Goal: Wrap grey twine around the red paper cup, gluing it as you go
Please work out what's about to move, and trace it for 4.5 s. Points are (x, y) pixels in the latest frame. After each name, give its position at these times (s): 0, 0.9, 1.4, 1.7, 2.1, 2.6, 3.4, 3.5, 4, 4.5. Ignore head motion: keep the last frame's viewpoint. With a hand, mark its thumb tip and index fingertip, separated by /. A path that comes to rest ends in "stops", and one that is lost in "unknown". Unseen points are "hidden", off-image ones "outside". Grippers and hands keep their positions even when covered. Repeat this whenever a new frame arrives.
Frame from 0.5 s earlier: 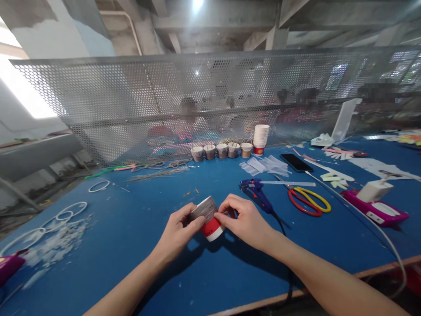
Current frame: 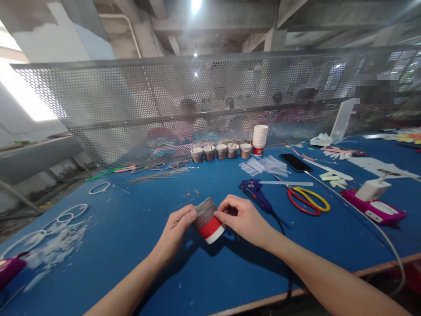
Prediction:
red paper cup wrapped in grey twine: (209, 220) (208, 210) (210, 212) (211, 210) (211, 211) (210, 213) (209, 216) (209, 216) (209, 217) (205, 210)
left hand: (196, 212)/(193, 227) (195, 211)/(203, 215) (204, 211)/(209, 208) (207, 212)/(210, 212) (205, 214)/(206, 217) (211, 223)/(207, 217) (208, 221)/(203, 221) (209, 221)/(203, 221) (208, 220)/(202, 222) (203, 217)/(199, 220)
right hand: (216, 212)/(220, 219) (218, 215)/(219, 210) (217, 213)/(215, 217) (219, 211)/(216, 216) (219, 210)/(217, 215) (217, 211)/(218, 216) (216, 212)/(221, 221) (216, 213)/(221, 222) (215, 214)/(220, 221) (215, 216)/(217, 222)

